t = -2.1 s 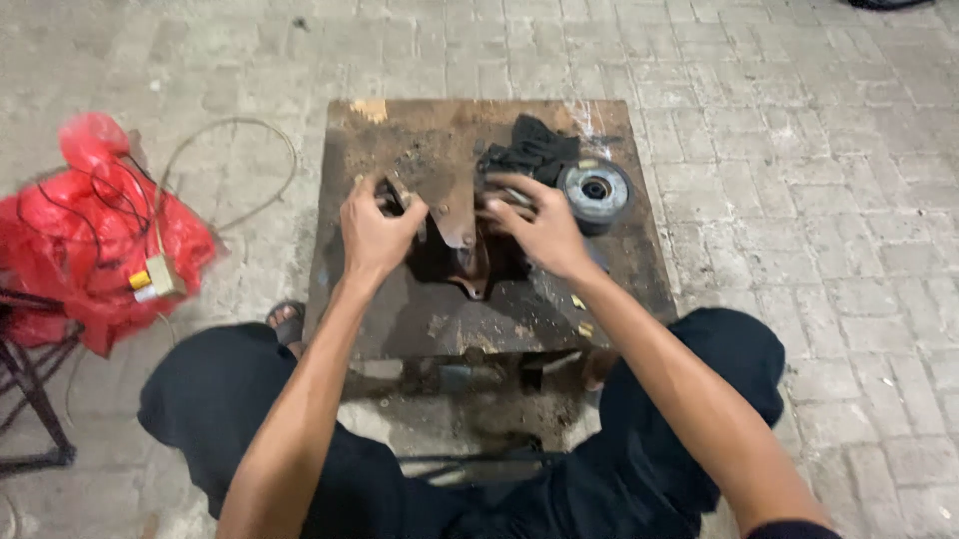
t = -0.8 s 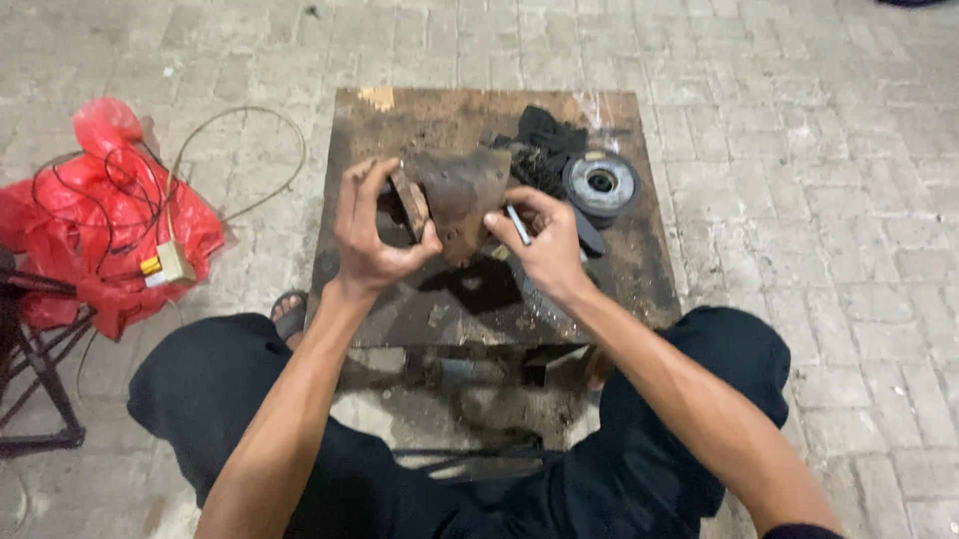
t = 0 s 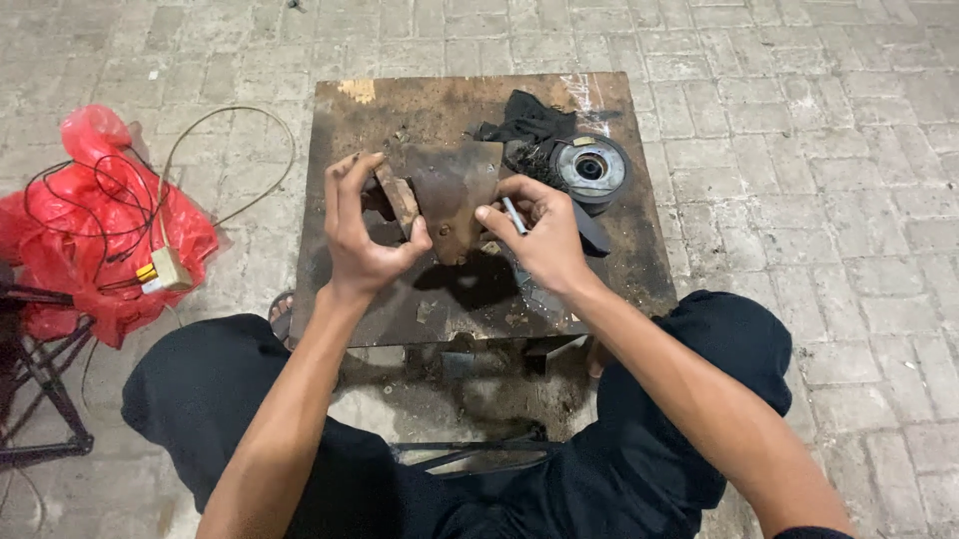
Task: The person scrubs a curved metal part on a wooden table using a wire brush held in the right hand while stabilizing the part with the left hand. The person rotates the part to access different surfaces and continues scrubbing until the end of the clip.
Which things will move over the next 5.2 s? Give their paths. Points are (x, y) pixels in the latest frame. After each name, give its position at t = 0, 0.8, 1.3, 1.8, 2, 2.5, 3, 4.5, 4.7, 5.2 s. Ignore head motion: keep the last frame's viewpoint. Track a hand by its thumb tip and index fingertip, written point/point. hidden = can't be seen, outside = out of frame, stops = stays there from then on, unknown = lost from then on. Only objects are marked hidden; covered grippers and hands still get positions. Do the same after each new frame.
rusty curved metal exhaust manifold: (445, 198) (450, 203) (457, 210) (455, 201) (457, 204) (450, 202) (449, 204) (466, 219) stops
small thin silver-handled wire brush: (512, 216) (513, 173) (522, 158) (516, 227) (515, 230) (514, 204) (499, 219) (641, 226) (686, 184) (648, 172)
large black wire brush: (565, 201) (565, 201) (565, 201) (565, 201) (565, 201) (565, 201) (565, 201) (572, 229) (594, 209) (578, 167)
left hand: (422, 212)/(378, 156) (415, 183)/(387, 144) (397, 176)/(376, 157) (387, 166)/(375, 165) (386, 167)/(373, 165) (377, 162)/(373, 163) (410, 159)/(406, 156) (449, 211)/(422, 171) (448, 206)/(424, 169) (451, 203)/(426, 166)
right hand: (486, 211)/(490, 200) (499, 160)/(481, 155) (543, 137)/(508, 157) (516, 227)/(496, 215) (508, 225)/(496, 216) (506, 198)/(492, 210) (492, 214)/(491, 223) (596, 265)/(615, 242) (631, 216)/(650, 198) (609, 205)/(626, 197)

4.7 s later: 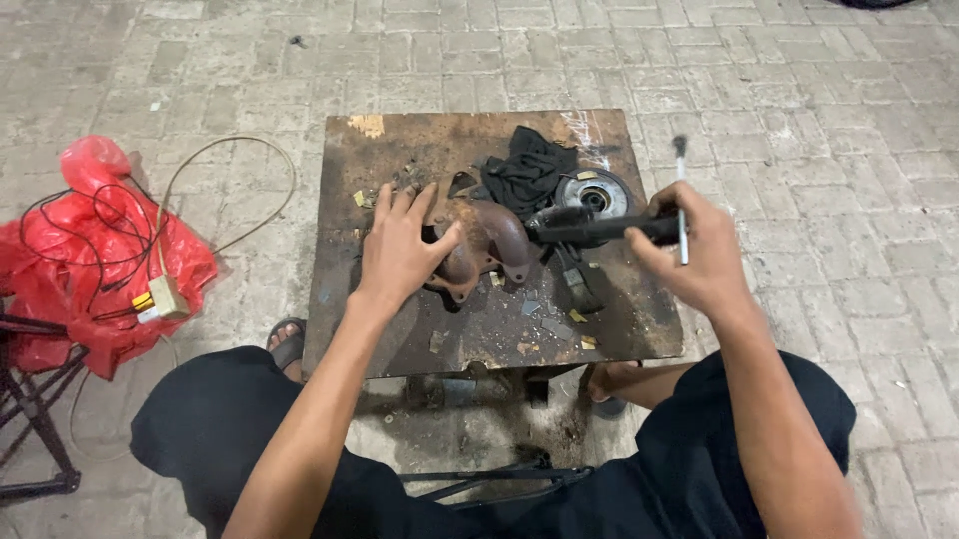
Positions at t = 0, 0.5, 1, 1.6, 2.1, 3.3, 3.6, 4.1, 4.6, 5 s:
small thin silver-handled wire brush: (682, 207) (644, 196) (581, 238) (524, 252) (519, 255) (516, 250) (521, 254) (524, 250) (523, 254) (517, 253)
large black wire brush: (599, 229) (580, 191) stops
right hand: (632, 236)/(649, 220) (608, 227)/(624, 219) (568, 202)/(524, 210) (512, 245)/(497, 260) (509, 244)/(504, 260) (512, 242)/(500, 252) (509, 247)/(501, 260) (514, 243)/(506, 255) (514, 246)/(505, 260) (506, 249)/(500, 263)

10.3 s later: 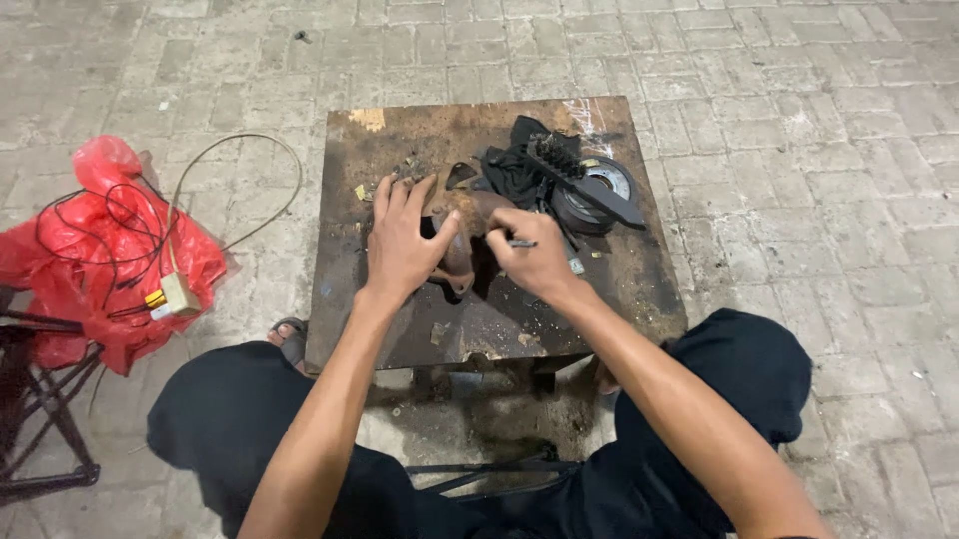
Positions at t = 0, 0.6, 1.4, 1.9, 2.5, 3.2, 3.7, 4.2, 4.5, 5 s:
small thin silver-handled wire brush: (505, 243) (510, 246) (513, 253) (505, 251) (504, 256) (518, 242) (508, 251) (506, 247) (499, 258) (492, 260)
right hand: (498, 232)/(491, 245) (501, 234)/(497, 250) (506, 239)/(498, 256) (498, 239)/(492, 252) (498, 244)/(493, 260) (507, 234)/(498, 246) (497, 243)/(490, 257) (499, 240)/(492, 254) (491, 257)/(477, 267) (490, 259)/(468, 256)

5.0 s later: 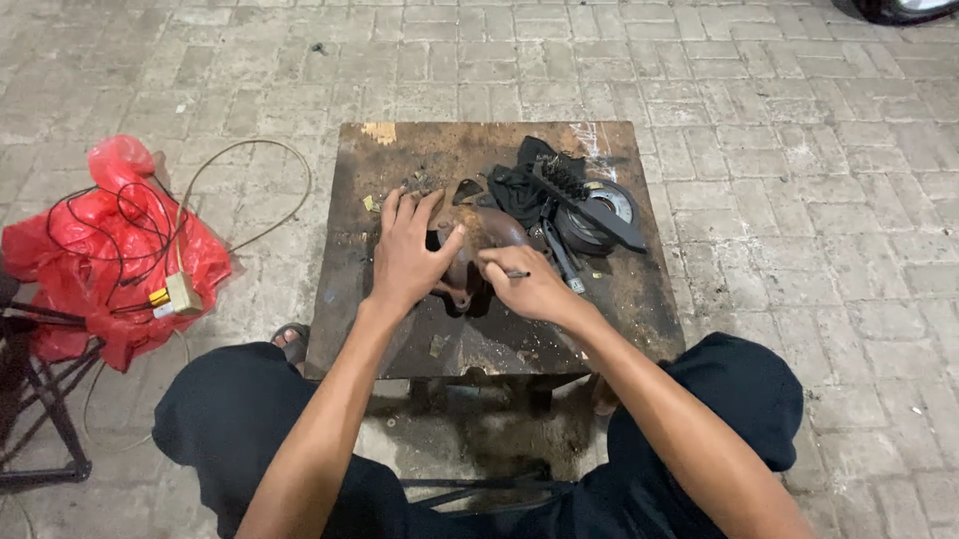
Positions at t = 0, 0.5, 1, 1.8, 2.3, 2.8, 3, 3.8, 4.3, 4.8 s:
small thin silver-handled wire brush: (499, 273) (494, 273) (500, 265) (520, 265) (518, 246) (528, 247) (525, 250) stops
right hand: (498, 271)/(476, 267) (491, 274)/(483, 285) (493, 263)/(483, 277) (510, 264)/(500, 284) (501, 243)/(501, 233) (531, 239)/(526, 237) (529, 244)/(519, 241) (508, 238)/(501, 245) stops

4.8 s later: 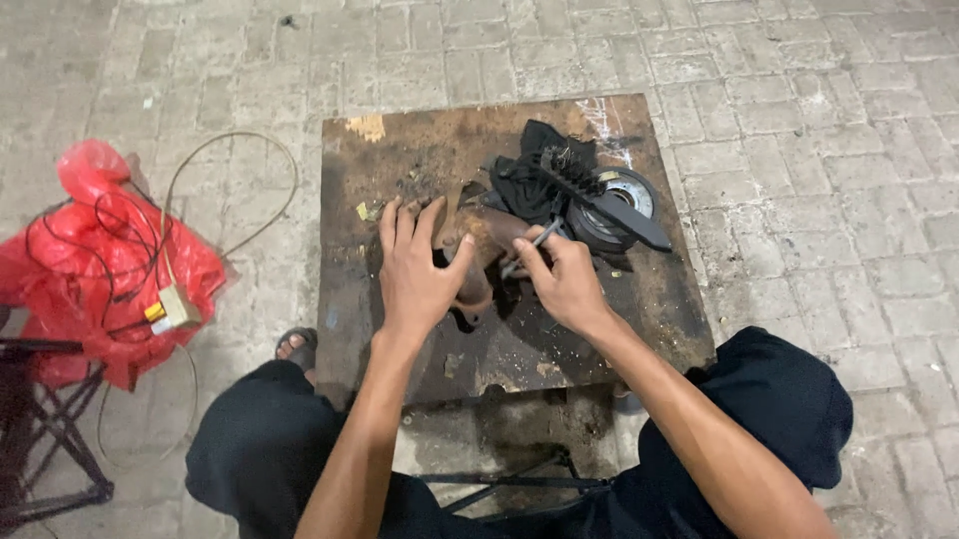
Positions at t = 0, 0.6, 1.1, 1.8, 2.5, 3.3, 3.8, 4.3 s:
right hand: (513, 246)/(505, 254) (517, 232)/(513, 240) (518, 224)/(509, 238) (506, 242)/(501, 260) (539, 242)/(530, 248) (528, 226)/(518, 236) stops

